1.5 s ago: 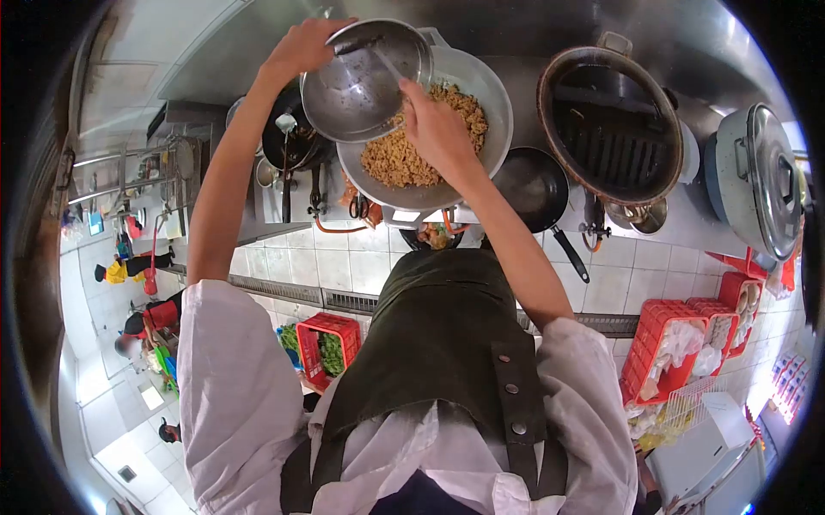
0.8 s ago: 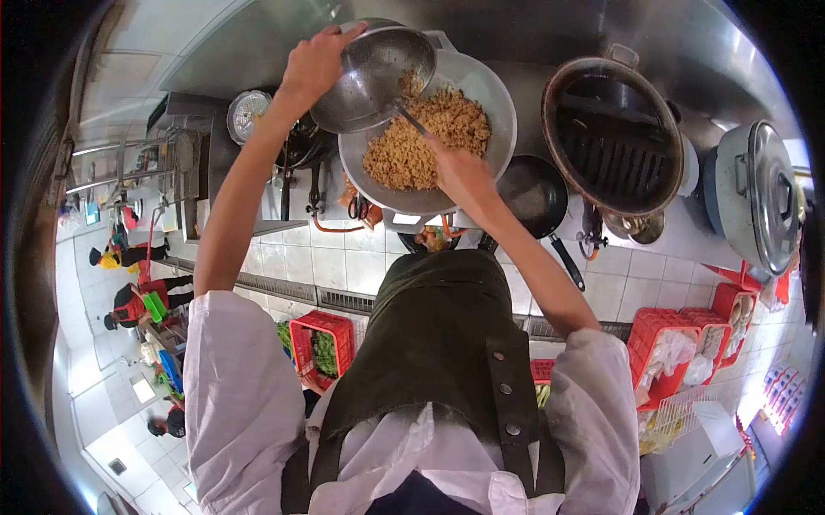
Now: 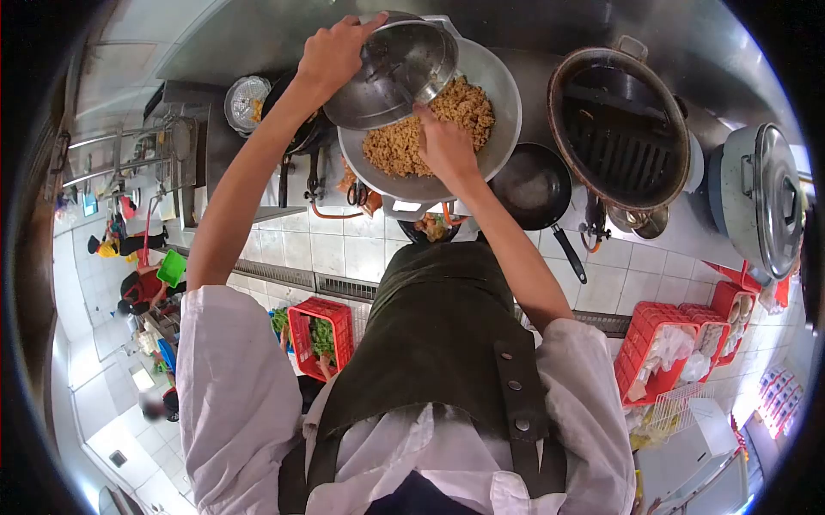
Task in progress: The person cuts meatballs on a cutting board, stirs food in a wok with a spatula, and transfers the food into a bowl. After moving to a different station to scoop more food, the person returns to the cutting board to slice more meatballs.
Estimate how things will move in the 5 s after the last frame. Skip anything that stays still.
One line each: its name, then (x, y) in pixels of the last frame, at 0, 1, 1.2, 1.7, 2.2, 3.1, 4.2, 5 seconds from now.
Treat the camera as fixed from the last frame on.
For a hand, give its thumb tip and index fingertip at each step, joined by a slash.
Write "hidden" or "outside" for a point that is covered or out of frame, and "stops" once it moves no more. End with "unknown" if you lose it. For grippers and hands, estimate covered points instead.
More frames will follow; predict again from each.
stainless steel mixing bowl: (391, 73) (374, 93) (366, 87) (378, 55) (341, 85) (331, 257) (486, 263) (526, 194)
metal spatula: (415, 98) (376, 79) (422, 115) (408, 80) (455, 148) (450, 126) (466, 148) (466, 148)
small black frying pan: (530, 187) (530, 187) (530, 187) (530, 187) (530, 187) (530, 187) (573, 286) (519, 330)
left hand: (350, 47)/(383, 15) (327, 63)/(350, 41) (324, 56)/(351, 28) (309, 83)/(360, 43) (279, 99)/(286, 61) (311, 298)/(307, 285) (455, 290)/(446, 274) (425, 291)/(426, 278)
right hand: (427, 139)/(419, 113) (422, 114)/(407, 96) (458, 151)/(445, 129) (433, 131)/(425, 105) (468, 191)/(468, 163) (450, 146)/(448, 127) (595, 367)/(599, 371) (600, 379)/(605, 379)

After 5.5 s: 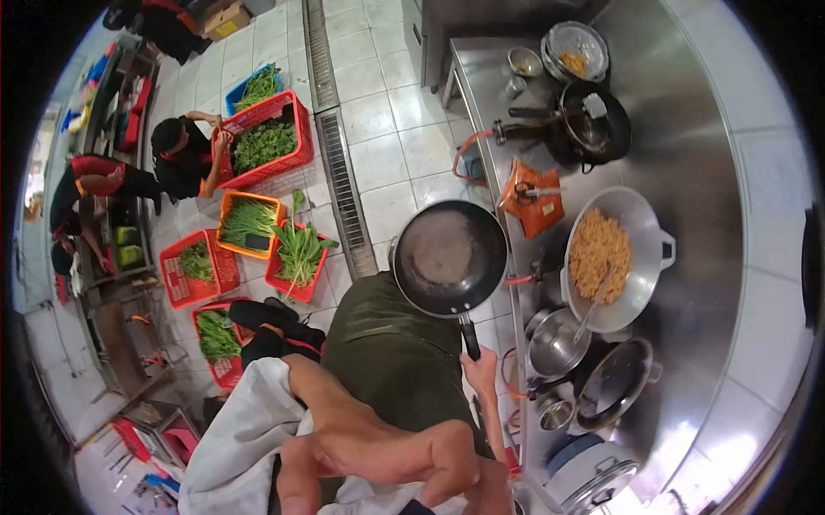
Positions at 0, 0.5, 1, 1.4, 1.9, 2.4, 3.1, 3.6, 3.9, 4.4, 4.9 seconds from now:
small black frying pan: (450, 259) (429, 58) outside outside hidden hidden hidden hidden hidden hidden hidden
left hand: outside (117, 125)/(292, 7) unknown
right hand: (466, 356)/(470, 358) (445, 174)/(446, 180) (470, 106)/(481, 112) (471, 97)/(486, 106) (398, 39)/(404, 42) outside outside outside outside outside outside

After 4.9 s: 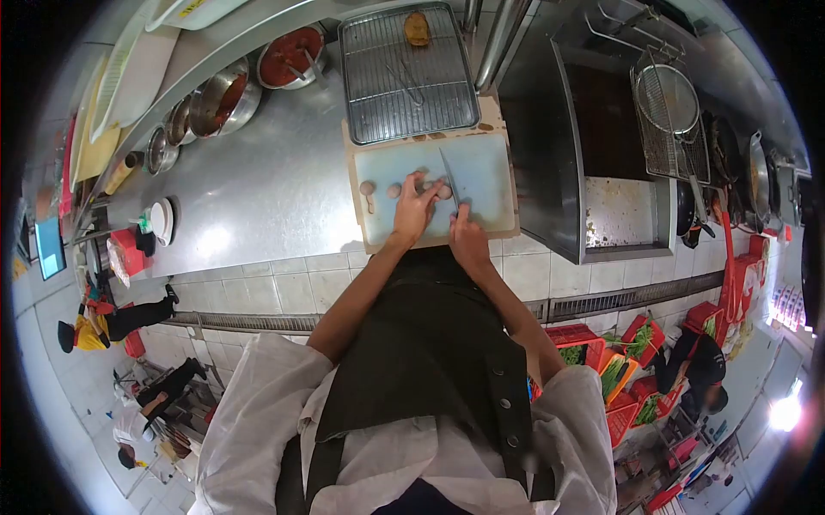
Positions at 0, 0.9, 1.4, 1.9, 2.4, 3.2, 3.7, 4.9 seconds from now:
black-handled kitchen knife: (451, 182) (445, 182) (453, 183) (446, 189) (445, 190) (460, 226) (426, 193) (414, 187)
meatball: (427, 187) (436, 187) (440, 185) (438, 185) (438, 184) (441, 180) stops
meatball: (367, 188) (367, 188) (367, 188) (367, 188) (367, 188) (367, 188) (369, 185) (401, 187)
left hand: (431, 199)/(438, 182) (446, 202)/(436, 180) (445, 201)/(436, 177) (439, 202)/(439, 179) (438, 199)/(438, 181) (441, 192)/(436, 173) (392, 202)/(386, 182) (415, 204)/(401, 183)
right hand: (452, 219)/(462, 208) (450, 219)/(457, 210) (454, 222)/(463, 217) (447, 228)/(458, 219) (446, 227)/(456, 219) (468, 261)/(478, 254) (439, 227)/(443, 213) (424, 227)/(429, 217)

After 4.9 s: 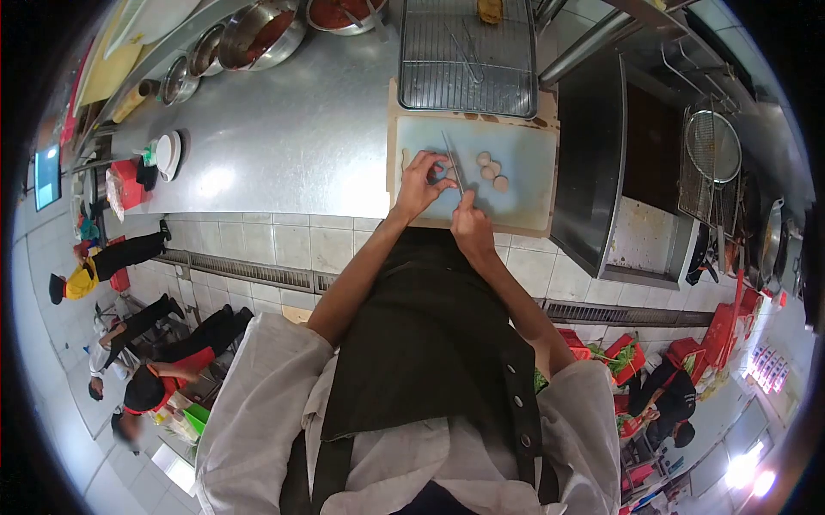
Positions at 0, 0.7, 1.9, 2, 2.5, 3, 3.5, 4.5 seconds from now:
black-handled kitchen knife: (454, 165) (454, 160) (513, 152) (505, 154) (557, 153) (541, 159) (527, 175) (540, 170)
left hand: (456, 184)/(447, 159) (448, 177)/(450, 157) (489, 182)/(500, 170) (486, 179)/(497, 168) (509, 170)/(509, 164) (488, 164)/(490, 155) (510, 177)/(516, 155) (515, 159)/(521, 143)
right hand: (459, 209)/(466, 200) (456, 201)/(464, 190) (497, 187)/(519, 180) (494, 185)/(513, 176) (535, 172)/(549, 173) (525, 180)/(540, 178) (519, 206)/(530, 202) (523, 193)/(540, 185)

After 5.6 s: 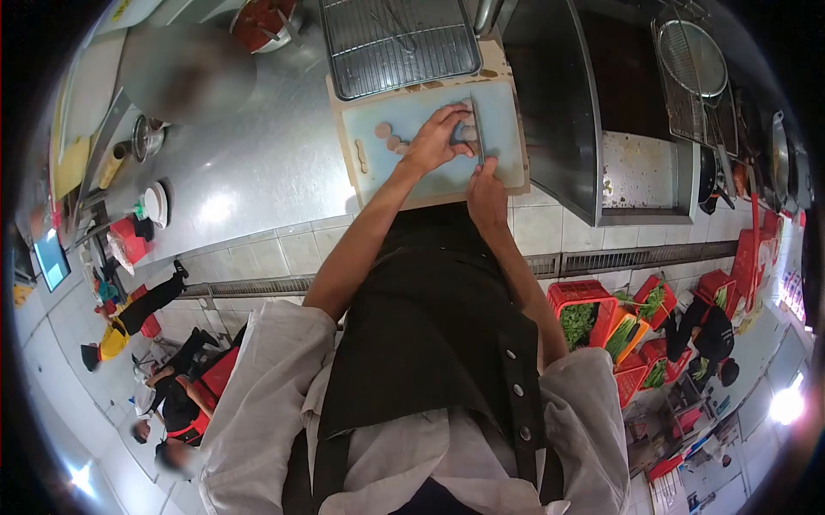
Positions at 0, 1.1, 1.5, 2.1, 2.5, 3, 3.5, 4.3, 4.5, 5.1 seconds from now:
black-handled kitchen knife: (478, 134) (474, 125) (485, 196) (472, 138) (473, 138) (470, 135) (472, 133) (472, 131) (472, 134) (485, 214)
left hand: (471, 155)/(470, 116) (468, 149)/(468, 114) (469, 149)/(469, 114) (465, 146)/(464, 109) (467, 147)/(464, 110) (466, 145)/(463, 111) (464, 143)/(463, 110) (463, 153)/(466, 131) (465, 149)/(464, 132) (411, 155)/(406, 133)
right hand: (476, 169)/(485, 166) (472, 168)/(482, 157) (488, 237)/(499, 227) (470, 175)/(480, 173) (467, 179)/(479, 173) (463, 179)/(477, 170) (465, 177)/(477, 168) (465, 170)/(482, 149) (463, 175)/(481, 157) (484, 236)/(494, 233)

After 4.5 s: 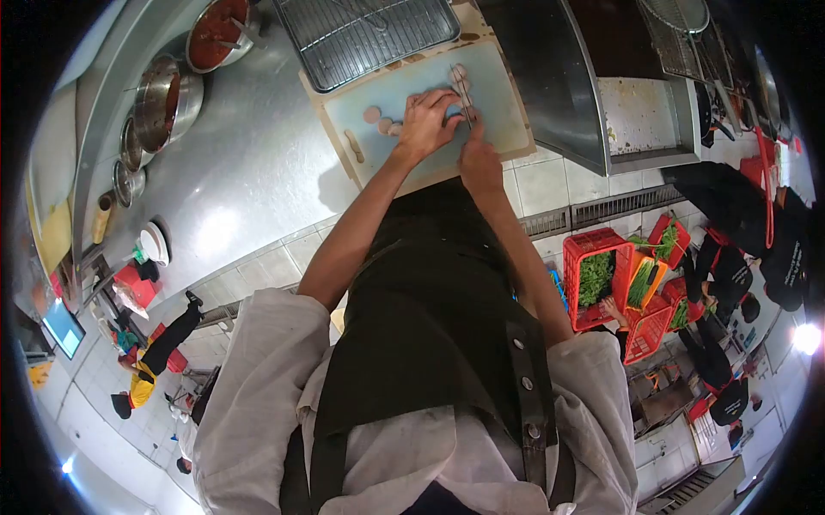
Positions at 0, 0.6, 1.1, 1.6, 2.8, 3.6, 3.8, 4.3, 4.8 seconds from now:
black-handled kitchen knife: (465, 102) (495, 182) (422, 84) (431, 102) (425, 103) (429, 103) (436, 130) (415, 136) (415, 145)
left hand: (462, 118)/(458, 100) (407, 134)/(397, 113) (384, 152)/(396, 138) (385, 135)/(393, 122) (383, 104)/(397, 92) (388, 130)/(405, 110) (396, 148)/(409, 124) (404, 153)/(405, 121) (403, 153)/(401, 118)
right hand: (465, 145)/(479, 124) (499, 204)/(509, 200) (403, 116)/(428, 104) (420, 136)/(434, 125) (393, 139)/(425, 121) (400, 139)/(430, 121) (406, 161)/(440, 143) (418, 165)/(428, 157) (416, 168)/(426, 160)

